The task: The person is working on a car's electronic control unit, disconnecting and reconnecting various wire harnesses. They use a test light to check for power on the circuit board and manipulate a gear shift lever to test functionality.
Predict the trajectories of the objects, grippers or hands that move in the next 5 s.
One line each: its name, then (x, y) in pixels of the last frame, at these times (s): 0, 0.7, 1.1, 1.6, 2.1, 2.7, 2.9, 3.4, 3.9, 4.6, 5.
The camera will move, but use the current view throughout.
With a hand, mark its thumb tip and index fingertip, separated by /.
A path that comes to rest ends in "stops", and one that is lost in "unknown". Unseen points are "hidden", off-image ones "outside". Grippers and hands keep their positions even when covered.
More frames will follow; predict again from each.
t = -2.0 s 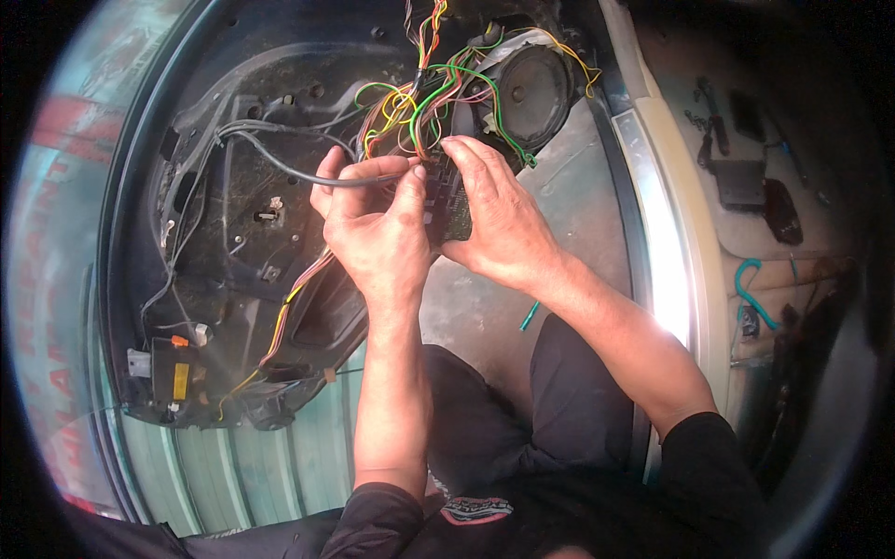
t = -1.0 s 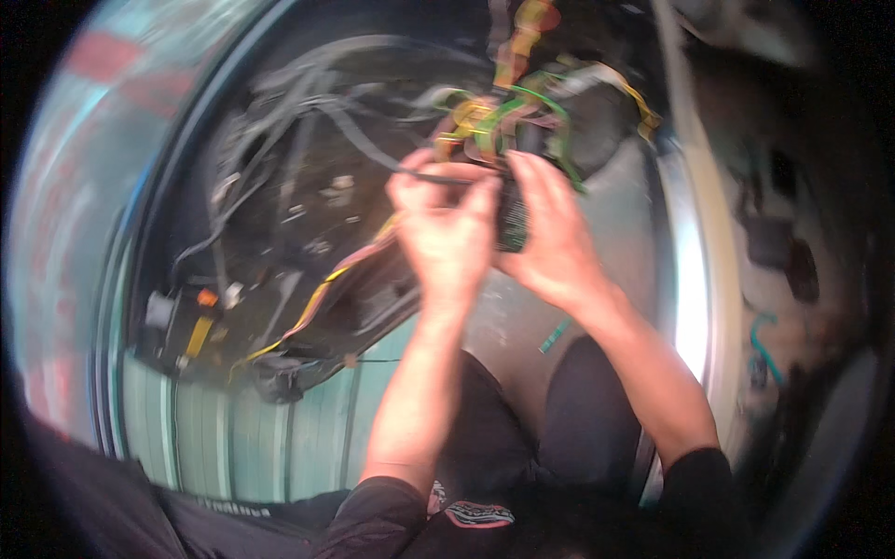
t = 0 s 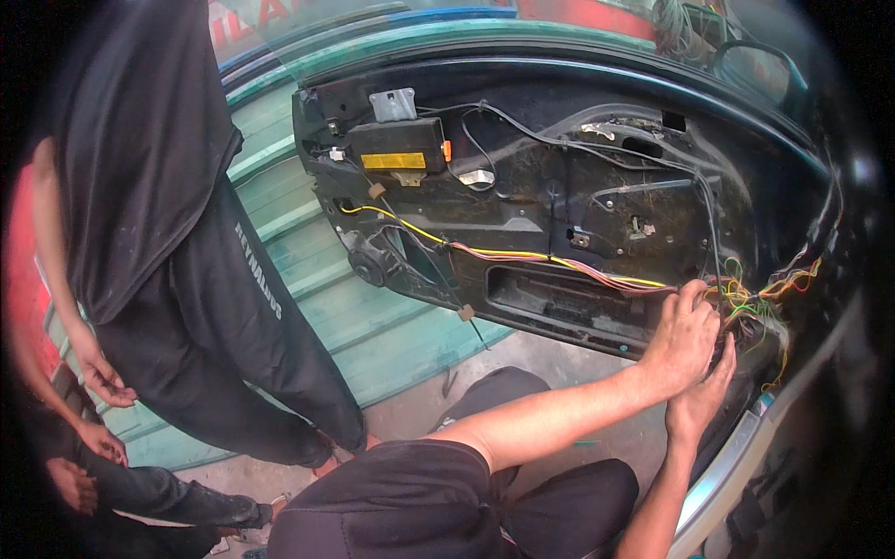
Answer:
green circuit board control unit: (717, 349) (720, 351) (704, 356) (688, 359) (695, 362) (696, 361) (696, 362) (697, 363) hidden hidden (694, 366)
gray sheathed cable: (715, 245) (717, 247) (700, 267) (688, 252) (698, 242) (700, 268) stops
left hand: (713, 338)/(707, 324) (715, 341)/(708, 329) (705, 335)/(709, 329) (688, 235)/(688, 222) (694, 253)/(695, 214) (450, 143)/(382, 109) (445, 145)/(383, 116) (421, 149)/(357, 147) (415, 156)/(345, 146) (395, 155)/(345, 147) (396, 177)/(385, 135)
right hand: (681, 358)/(732, 334) (680, 358)/(732, 339) (672, 358)/(729, 334) (663, 365)/(731, 335) stops

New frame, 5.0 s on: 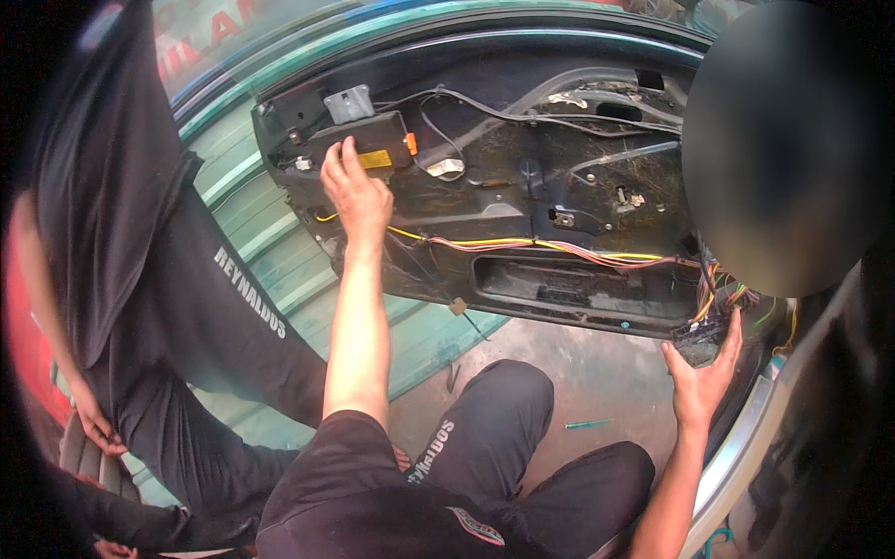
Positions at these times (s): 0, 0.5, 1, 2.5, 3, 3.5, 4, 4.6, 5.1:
left hand: (365, 179)/(347, 139) (576, 192)/(613, 164) (655, 265)/(669, 247) (375, 191)/(330, 168) (433, 189)/(382, 150) (449, 193)/(391, 162) (451, 195)/(389, 164) (574, 363)/(581, 339) (575, 367)/(581, 345)

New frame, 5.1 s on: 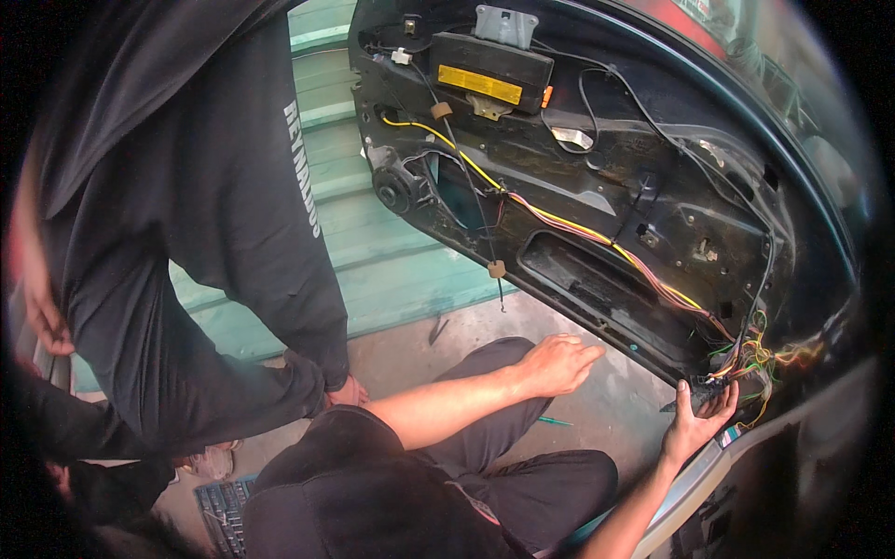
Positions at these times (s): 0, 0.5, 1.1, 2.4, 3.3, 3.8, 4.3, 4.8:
green circuit board control unit: (709, 395) (711, 396) (713, 397) (724, 398) (706, 391) (703, 385) (707, 383) (691, 380)
left hand: (586, 368)/(599, 350) (597, 378)/(613, 358) (693, 389)/(714, 365) (728, 374)/(730, 359) (708, 375)/(716, 369) (689, 358)/(691, 349) (681, 382)/(687, 370) (666, 370)/(672, 363)
right hand: (689, 384)/(735, 380) (690, 384)/(742, 383) (691, 386)/(743, 386) (692, 388)/(747, 388) (686, 387)/(734, 385) (672, 380)/(743, 387) (669, 383)/(738, 388) (657, 378)/(723, 377)

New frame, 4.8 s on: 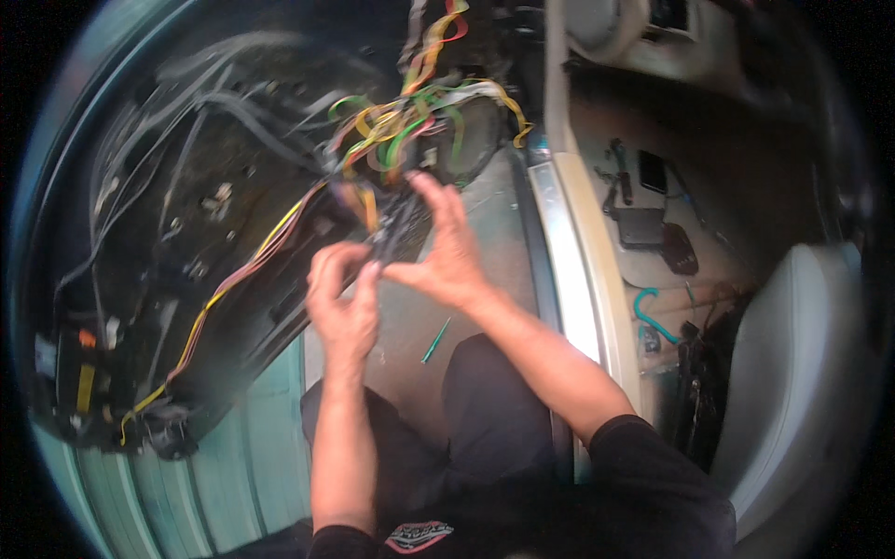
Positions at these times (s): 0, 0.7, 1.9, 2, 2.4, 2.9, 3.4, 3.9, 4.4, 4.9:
green circuit board control unit: (403, 228) (388, 245) (391, 251) (377, 246) (378, 244) (390, 220) (486, 123) (510, 102) (559, 76) (480, 137)
multicolored wire harness: (396, 119) (384, 109) (418, 85) (393, 112) (348, 100) (414, 83) stops
left hand: (371, 266)/(364, 256) (468, 129)/(478, 122) (460, 96)/(466, 55) (393, 11)/(364, 1) outside (242, 72)/(235, 63) (366, 246)/(355, 234) (412, 200)/(378, 165) (435, 149)/(427, 131) (413, 166)/(407, 156)
right hand: (385, 271)/(420, 177) (367, 278)/(401, 195) (359, 276)/(394, 190) (361, 278)/(393, 191) (355, 282)/(397, 183) (367, 259)/(415, 161) (474, 167)/(484, 60) (494, 161)/(488, 44) (515, 113)/outside (468, 192)/(476, 79)

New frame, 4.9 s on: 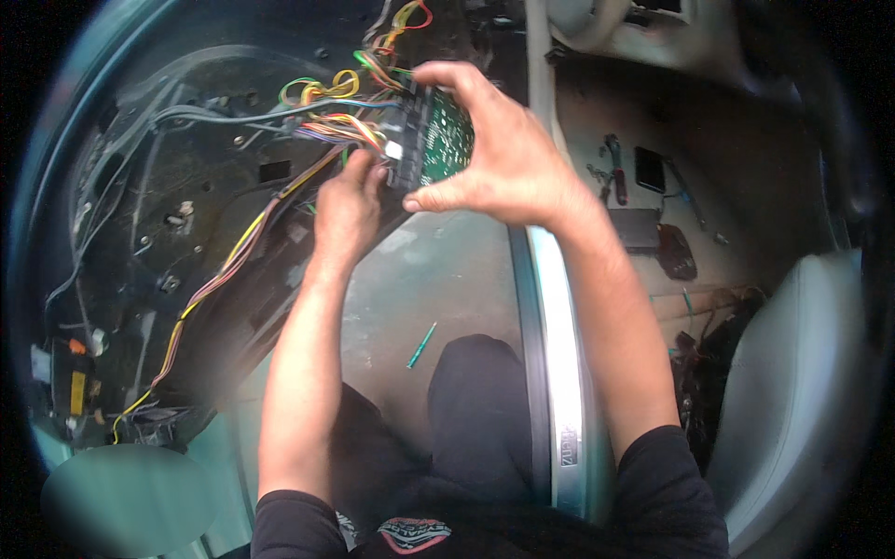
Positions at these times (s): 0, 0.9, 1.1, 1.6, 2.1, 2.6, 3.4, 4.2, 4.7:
green circuit board control unit: (434, 137) (321, 254) (328, 253) (346, 252) (365, 251) (380, 234) (378, 220) (376, 215) (371, 216)
brown switch panel with blue-plug cable: (675, 253) (675, 253) (675, 253) (675, 253) hidden hidden (367, 445) (391, 405) (394, 405)
left hand: (380, 170)/(375, 160) (526, 390)/(532, 340) (649, 215)/(648, 193) (675, 211)/(671, 203) (754, 220)/(750, 208) (735, 150)/(705, 118) (308, 360)/(303, 335) (344, 257)/(352, 247) (330, 241)/(340, 249)
right hand: (423, 199)/(426, 73) (309, 308)/(326, 203) (326, 290)/(324, 223) (334, 282)/(344, 200) (352, 296)/(373, 196) (359, 277)/(391, 172) (361, 264)/(377, 162) (377, 259)/(358, 159) (373, 254)/(362, 156)

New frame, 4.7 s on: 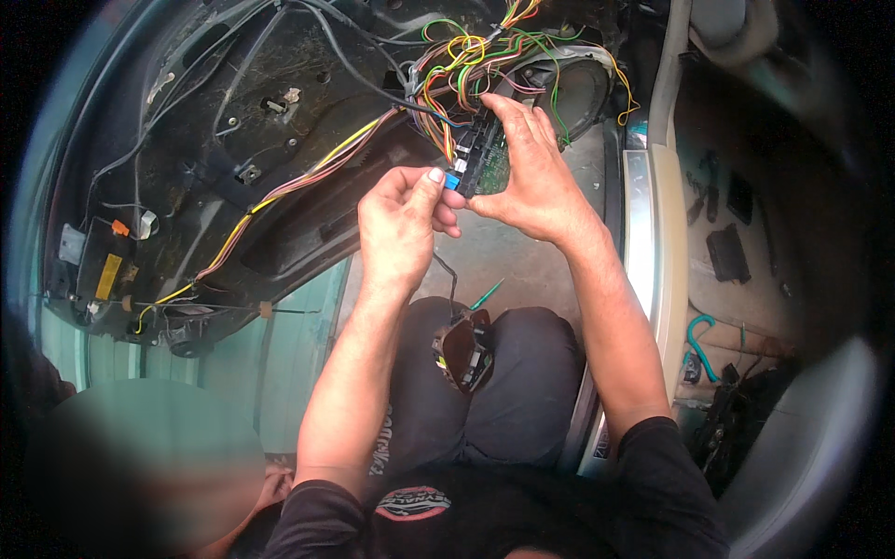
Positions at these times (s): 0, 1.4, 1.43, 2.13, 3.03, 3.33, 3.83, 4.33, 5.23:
green circuit board control unit: (484, 154) (462, 178) (460, 178) (468, 177) (461, 175) (464, 174) (459, 179) (470, 179) (464, 207)
brown switch panel with blue-plug cable: (466, 352) (492, 349) (492, 349) (499, 337) (493, 340) (495, 337) (490, 326) (499, 327) (501, 324)
left hand: (438, 168)/(444, 179) (470, 349)/(446, 286) (481, 371)/(461, 299) (506, 363)/(483, 293) (500, 367)/(462, 291) (505, 369)/(472, 294) (509, 354)/(472, 289) (524, 355)/(477, 288) (525, 354)/(510, 303)
right hand: (475, 193)/(490, 92) (444, 229)/(473, 123) (446, 231)/(470, 125) (451, 227)/(468, 118) (446, 232)/(462, 126) (449, 231)/(466, 124) (449, 229)/(463, 126) (464, 229)/(468, 125) (469, 179)/(452, 136)

